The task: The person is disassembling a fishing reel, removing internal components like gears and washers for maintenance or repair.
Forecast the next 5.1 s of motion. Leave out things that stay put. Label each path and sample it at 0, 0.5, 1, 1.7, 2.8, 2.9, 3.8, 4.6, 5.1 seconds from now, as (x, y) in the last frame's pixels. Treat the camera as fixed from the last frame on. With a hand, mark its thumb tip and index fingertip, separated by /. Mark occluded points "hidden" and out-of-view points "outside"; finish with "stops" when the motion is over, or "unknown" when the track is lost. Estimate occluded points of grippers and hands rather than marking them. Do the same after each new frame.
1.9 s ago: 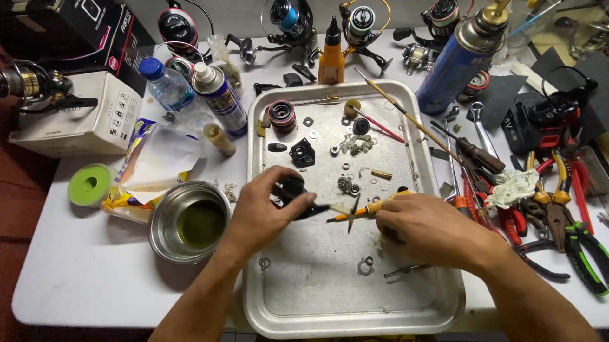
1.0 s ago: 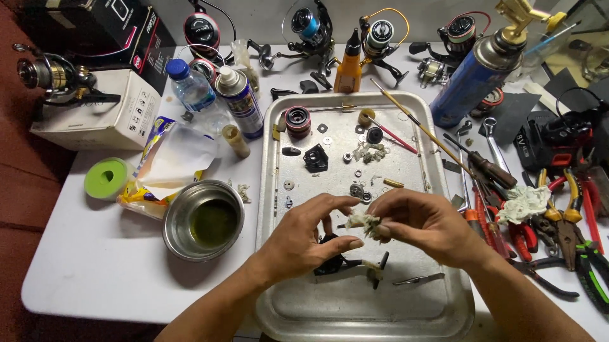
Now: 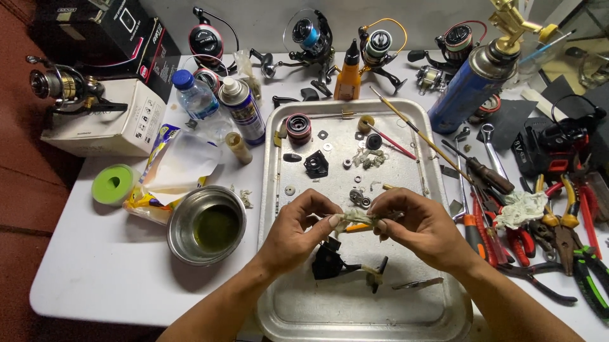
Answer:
larger piece of stained tissue: (357, 220) (359, 233) (361, 234) (351, 242) (354, 241) (357, 243) hidden hidden hidden
left hand: (338, 219)/(338, 212) (354, 243)/(354, 225) (340, 237)/(343, 234) (357, 250)/(353, 238) (356, 243)/(352, 227) (356, 239)/(351, 233) (355, 244)/(353, 239) (354, 249)/(339, 255) (335, 219)/(323, 224)
right hand: (380, 223)/(371, 211) (361, 246)/(358, 227) (386, 245)/(388, 238) (371, 245)/(367, 239) (363, 257)/(356, 235) (353, 271)/(355, 231) (363, 248)/(360, 239) (360, 250)/(357, 241) (363, 290)/(360, 283)

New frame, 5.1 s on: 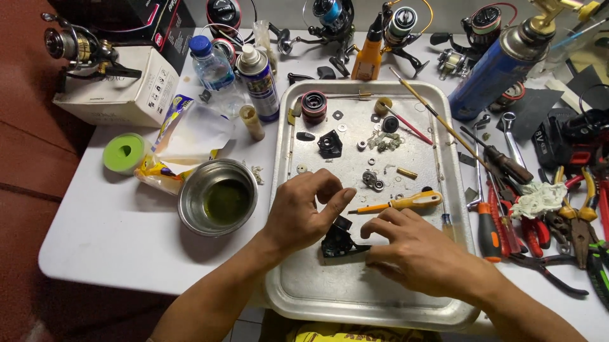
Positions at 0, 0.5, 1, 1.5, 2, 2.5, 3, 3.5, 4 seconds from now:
black fishing reel body: (339, 241) (338, 242) (370, 225) (378, 197) (383, 190) (368, 203) (370, 206) (362, 208) (356, 214)
small wad of tissue: hidden hidden hidden (413, 188) (381, 204) (379, 214) (376, 223) (372, 220) (379, 216)
left hand: (353, 194)/(339, 199) (353, 191)/(336, 196) (355, 194)/(383, 214) (353, 195)/(373, 177) (365, 217)/(369, 201) (377, 217)/(373, 218) (376, 216)/(372, 231) (370, 212)/(360, 226) (375, 226)/(374, 218)
right hand: (373, 270)/(371, 263) (368, 260)/(366, 255) (407, 245)/(398, 234) (419, 199)/(421, 185) (389, 208)/(390, 199) (386, 219)/(383, 212) (381, 223)/(384, 220) (378, 222)/(377, 217) (385, 217)/(383, 210)

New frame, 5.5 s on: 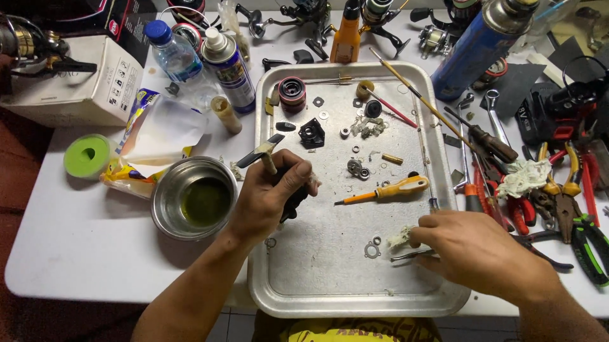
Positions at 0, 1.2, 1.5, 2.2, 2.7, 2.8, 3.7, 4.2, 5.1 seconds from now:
black fishing reel body: (290, 195) (282, 187) (312, 207) (325, 226) (276, 206) (275, 204) (304, 191) (315, 200) (311, 189)
small wad of tissue: (315, 180) (301, 163) (364, 206) (352, 196) (285, 162) (284, 159) (324, 162) (345, 180) (351, 191)
metal tweezers: (412, 255) (350, 162) (259, 165) (187, 205) (135, 221) (128, 223) (338, 153) (366, 178) (374, 183)
steel bowl of green liquid: (195, 198) (195, 198) (195, 198) (157, 216) (107, 235) (96, 236) (90, 236) stops
left hand: (307, 168)/(311, 179) (290, 150)/(297, 161) (350, 195)/(351, 197) (337, 182)/(347, 192) (266, 145)/(297, 176) (264, 143)/(292, 171) (315, 140)/(327, 168) (342, 169)/(339, 183) (348, 193)/(341, 197)
right hand: (422, 262)/(421, 252) (354, 170)/(350, 157) (253, 174)/(264, 164) (202, 218)/(216, 231) (217, 196)/(226, 202) (223, 188)/(230, 193) (355, 149)/(339, 149) (358, 186)/(349, 172) (358, 200)/(360, 181)

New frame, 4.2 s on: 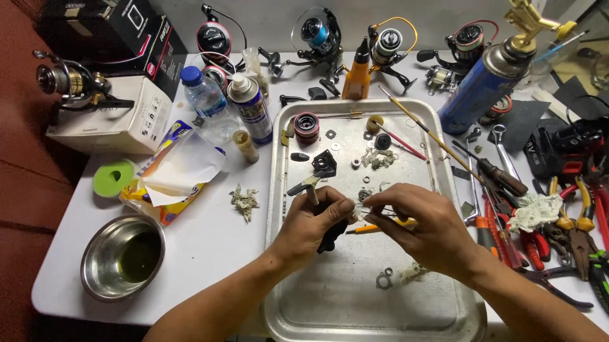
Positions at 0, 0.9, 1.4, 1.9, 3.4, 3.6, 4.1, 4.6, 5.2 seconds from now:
black fishing reel body: (329, 228) (326, 217) (324, 218) (322, 217) (334, 233) (333, 236) (326, 238) (326, 240) (332, 232)
small wad of tissue: (358, 210) (363, 220) (363, 219) (365, 222) (358, 220) (351, 226) (332, 238) (328, 241) (330, 250)
metal tweezers: (379, 212) (384, 220) (377, 219) (378, 224) (393, 220) (385, 234) (361, 249) (365, 244) (361, 259)
left hand: (356, 199)/(352, 212) (361, 222)/(355, 225) (361, 225)/(353, 223) (362, 224)/(353, 225) (320, 179)/(354, 204) (310, 175)/(349, 202) (308, 183)/(344, 217) (304, 183)/(340, 218) (314, 193)/(344, 220)
right hand: (371, 215)/(362, 202) (371, 229)/(372, 211) (373, 222)/(372, 213) (369, 234)/(361, 218) (378, 230)/(375, 215) (367, 239)/(366, 226) (344, 247)/(344, 237) (344, 252)/(336, 237) (342, 256)/(341, 248)

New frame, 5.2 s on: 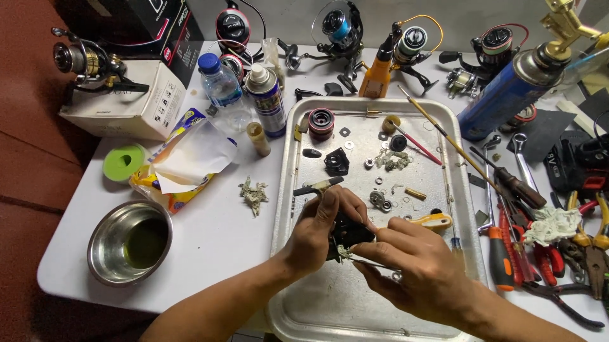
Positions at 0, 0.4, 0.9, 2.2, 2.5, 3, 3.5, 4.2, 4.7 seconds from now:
black fishing reel body: (347, 235) (351, 230) (337, 228) (339, 228) (335, 226) (336, 226) (338, 227) (346, 235) (346, 235)
small wad of tissue: (344, 253) (341, 246) (357, 233) (353, 233) (340, 234) (340, 231) (350, 237) (372, 229) (365, 234)
metal tweezers: (375, 264) (382, 259) (393, 253) (381, 237) (368, 245) (369, 245) (377, 246) (403, 237) (391, 247)
left hand: (332, 193)/(359, 222) (338, 200)/(362, 224) (313, 188)/(344, 213) (323, 186)/(351, 211) (313, 179)/(344, 206) (314, 178)/(346, 207) (318, 180)/(348, 207) (329, 177)/(355, 210) (329, 176)/(357, 211)
right hand: (356, 260)/(355, 251) (348, 256)/(349, 244) (375, 245)/(376, 230) (362, 238)/(365, 231) (351, 242)/(350, 232) (351, 239)/(351, 230) (365, 242)/(360, 235) (387, 235)/(384, 224) (379, 241)/(373, 235)

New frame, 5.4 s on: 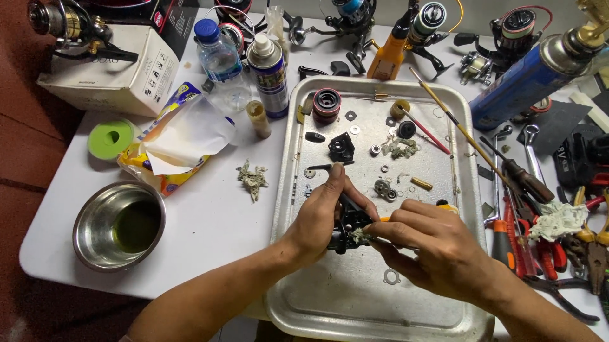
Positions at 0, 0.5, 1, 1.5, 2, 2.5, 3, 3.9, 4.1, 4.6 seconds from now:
black fishing reel body: (349, 228) (350, 227) (356, 226) (354, 224) (357, 226) (361, 234) (355, 219) (346, 232) (349, 241) (349, 222)
small wad of tissue: (360, 236) (380, 218) (381, 209) (381, 188) (373, 186) (380, 192) (368, 213) (357, 234) (354, 245) (355, 220)
metal tweezers: (392, 244) (425, 209) (427, 209) (432, 206) (414, 206) (431, 210) (413, 223) (395, 233) (391, 243) (397, 223)
left hand: (338, 165)/(369, 209) (366, 192)/(368, 197) (383, 216)/(379, 205) (365, 192)/(374, 186) (361, 186)/(383, 188) (367, 191)/(389, 198) (336, 164)/(364, 164) (348, 166)/(381, 191) (358, 176)/(386, 206) (336, 171)/(362, 173)
right hand: (374, 241)/(368, 231) (404, 220)/(392, 209) (401, 218)/(394, 203) (404, 212)/(403, 184) (395, 215)/(398, 183) (402, 210)/(403, 190) (391, 225)/(387, 208) (379, 240)/(368, 230) (383, 249)/(363, 242) (374, 229)/(371, 215)

